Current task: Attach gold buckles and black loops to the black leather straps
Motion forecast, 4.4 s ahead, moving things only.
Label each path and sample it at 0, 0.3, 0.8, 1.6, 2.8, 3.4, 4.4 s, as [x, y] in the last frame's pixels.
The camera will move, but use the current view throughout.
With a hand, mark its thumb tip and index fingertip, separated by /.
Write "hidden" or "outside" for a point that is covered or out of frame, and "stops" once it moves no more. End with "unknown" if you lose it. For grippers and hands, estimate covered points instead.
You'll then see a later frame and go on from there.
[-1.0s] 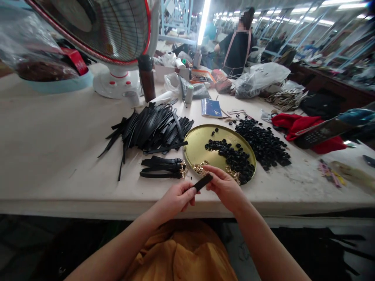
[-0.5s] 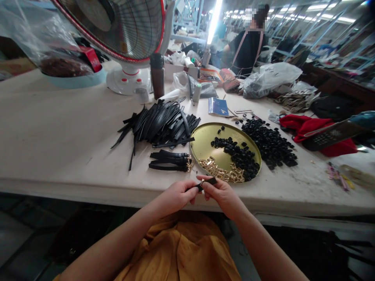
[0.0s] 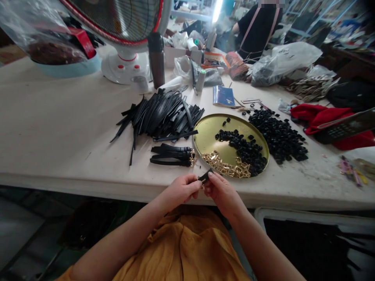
black leather strap: [202, 180] [203, 177] [203, 178] [205, 186] [202, 171] [200, 173] [202, 170]
left hand: [203, 183]/[201, 189] [201, 181]/[198, 189] [204, 183]/[201, 192] [206, 187]/[201, 191] [208, 173]/[206, 177] [204, 175]/[202, 179] [207, 172]/[205, 176]
right hand: [210, 173]/[208, 181] [204, 177]/[206, 181] [205, 180]/[206, 184] [208, 186]/[209, 193] [220, 169]/[215, 163] [231, 158]/[229, 152] [230, 149]/[230, 146]

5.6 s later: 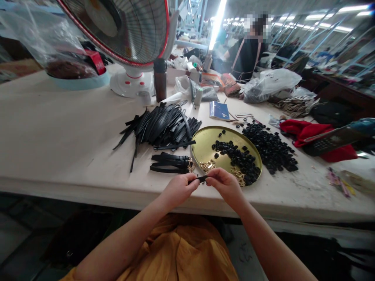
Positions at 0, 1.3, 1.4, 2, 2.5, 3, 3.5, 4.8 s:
black leather strap: [197, 180] [192, 190] [192, 191] [196, 191] [196, 194] [196, 200] [195, 201] [170, 175]
gold buckle: hidden [202, 187] [202, 188] [208, 187] [209, 192] [206, 197] hidden [190, 179]
left hand: [199, 182]/[198, 190] [198, 191]/[193, 190] [199, 194]/[195, 191] [195, 198]/[197, 194] [195, 201]/[199, 192] [197, 206]/[202, 197] [196, 203]/[196, 208] [177, 149]/[178, 149]
right hand: [206, 180]/[208, 178] [202, 191]/[201, 192] [203, 191]/[203, 193] [203, 186]/[204, 183] [202, 193]/[203, 190] [203, 198]/[200, 197] [200, 201]/[197, 199] [194, 178]/[192, 173]

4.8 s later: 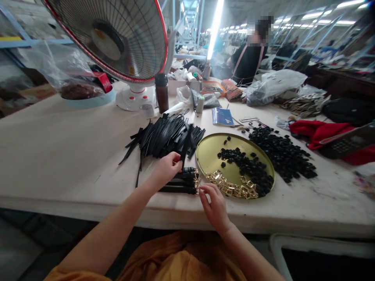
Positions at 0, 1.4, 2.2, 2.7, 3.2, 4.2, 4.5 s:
black leather strap: [185, 150] [200, 215] [205, 227] [206, 228] [205, 223] [209, 204] [210, 213]
small black loop: hidden hidden hidden [247, 164] [243, 163] [216, 199] [221, 206]
left hand: [182, 163]/[183, 162] [209, 194]/[215, 191] [217, 205]/[222, 201] [220, 206]/[224, 202] [216, 202]/[221, 198] [212, 204]/[213, 212] [211, 219]/[216, 204]
right hand: [202, 193]/[200, 188] [230, 170]/[233, 173] [244, 171]/[245, 170] [248, 166]/[249, 162] [245, 167]/[245, 163] [217, 199]/[216, 194] [218, 207]/[216, 204]

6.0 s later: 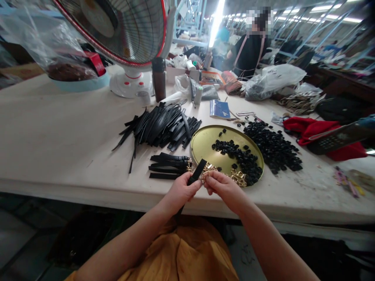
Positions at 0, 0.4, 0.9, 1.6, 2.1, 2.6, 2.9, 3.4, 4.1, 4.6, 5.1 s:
black leather strap: [191, 181] [193, 187] [198, 190] [195, 186] [196, 188] [197, 185] [196, 177] [195, 172] [197, 184] stops
gold buckle: [204, 179] [202, 193] [207, 182] [196, 189] [192, 188] hidden hidden hidden hidden hidden hidden
small black loop: hidden hidden hidden hidden hidden hidden [217, 164] [205, 167] [205, 181] [203, 182] [200, 184]
left hand: [204, 180]/[200, 183] [199, 190]/[195, 190] [196, 195]/[195, 202] [196, 188]/[196, 195] [198, 191]/[193, 201] [202, 187]/[200, 191] [202, 177]/[200, 183] [200, 172]/[200, 179] [200, 185]/[199, 192] [201, 188]/[200, 195] [198, 188]/[202, 191]
right hand: [205, 177]/[203, 182] [197, 197]/[197, 191] [209, 179]/[207, 172] [200, 181]/[197, 186] [199, 189]/[198, 191] [221, 167]/[222, 168] [217, 167]/[216, 164] [206, 168]/[205, 166] [207, 181]/[204, 177] [206, 184]/[205, 177] [203, 182]/[200, 179]

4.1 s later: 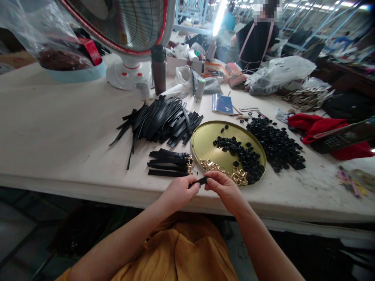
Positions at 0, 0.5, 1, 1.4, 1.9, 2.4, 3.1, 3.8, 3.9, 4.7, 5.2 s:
black leather strap: [197, 183] [198, 185] [197, 185] [194, 188] [195, 194] [192, 202] [193, 195] [197, 203] [197, 204] [190, 199] [174, 171]
gold buckle: hidden hidden hidden [195, 188] [197, 191] [205, 201] [206, 191] [209, 198] [210, 200] [199, 198] hidden
left hand: [200, 184]/[199, 192] [201, 188]/[200, 195] [199, 188]/[202, 190] [194, 191]/[197, 175] [197, 193]/[195, 176] [199, 206]/[195, 200] [190, 196]/[192, 194] [198, 204]/[196, 202] [196, 205]/[195, 205] [189, 202]/[190, 203] [174, 175]/[177, 154]
right hand: [207, 180]/[205, 176] [207, 183]/[205, 176] [204, 182]/[200, 178] [198, 186]/[195, 186] [203, 192]/[198, 191] [205, 202]/[202, 205] [199, 190]/[201, 187] [202, 196]/[203, 194] [203, 198]/[204, 195] [194, 200]/[191, 194] [185, 168]/[185, 159]

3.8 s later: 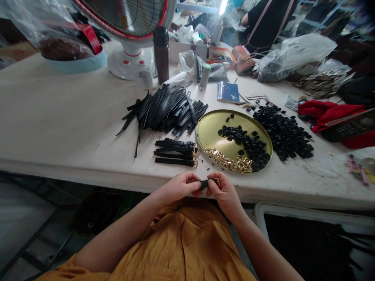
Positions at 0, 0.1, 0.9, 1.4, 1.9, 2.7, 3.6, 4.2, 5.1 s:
black leather strap: [203, 185] [203, 186] [197, 182] [180, 157] hidden hidden hidden hidden hidden
black leather strap: hidden hidden hidden hidden hidden hidden [173, 165] [181, 173] [174, 156]
bundle of buckled black straps: [175, 152] [175, 152] [177, 151] [179, 151] [177, 154] [53, 121] [65, 125] stops
gold buckle: [215, 181] [215, 182] [205, 181] hidden hidden hidden hidden hidden hidden
left hand: [204, 186]/[202, 185] [203, 187]/[202, 187] [195, 184]/[196, 186] [180, 161]/[183, 141] [178, 151]/[179, 149] [64, 121]/[49, 116] [189, 169]/[187, 164] [196, 174]/[194, 171] [181, 150]/[183, 151]
right hand: [208, 179]/[209, 178] [209, 181]/[210, 179] [200, 182]/[197, 178] [191, 154]/[191, 146] [185, 165]/[190, 150] [184, 163]/[188, 151] [207, 176]/[205, 170] [214, 176]/[211, 171] [205, 186]/[202, 186]

